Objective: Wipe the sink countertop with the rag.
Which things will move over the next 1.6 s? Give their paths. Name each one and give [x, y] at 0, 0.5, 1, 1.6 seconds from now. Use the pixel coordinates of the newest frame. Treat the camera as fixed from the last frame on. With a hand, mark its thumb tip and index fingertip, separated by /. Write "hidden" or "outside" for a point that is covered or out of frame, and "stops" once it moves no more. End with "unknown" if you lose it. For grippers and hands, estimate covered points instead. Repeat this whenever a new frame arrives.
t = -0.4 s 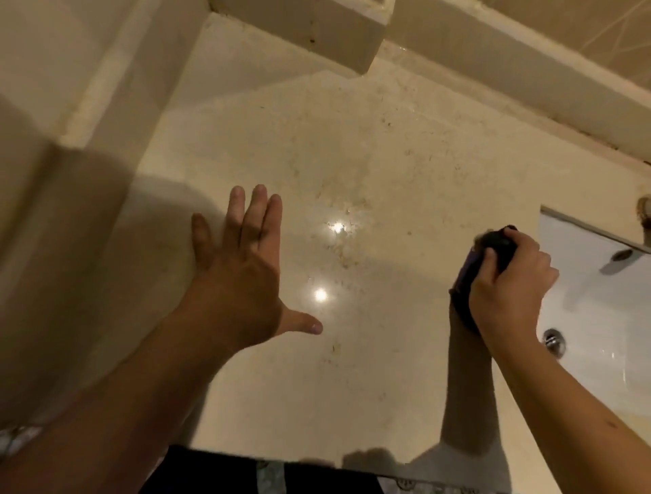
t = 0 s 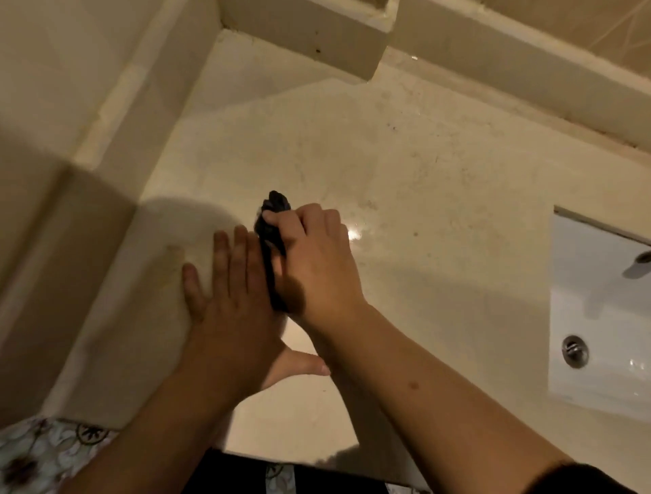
dark rag: [273, 244] [499, 290] [323, 348] [531, 332]
left hand: [337, 363]/[252, 236] [339, 368]/[259, 235] [339, 382]/[287, 284] [422, 469]/[355, 330]
right hand: [272, 241]/[270, 212] [511, 270]/[518, 257] [310, 377]/[310, 323] [537, 318]/[539, 292]

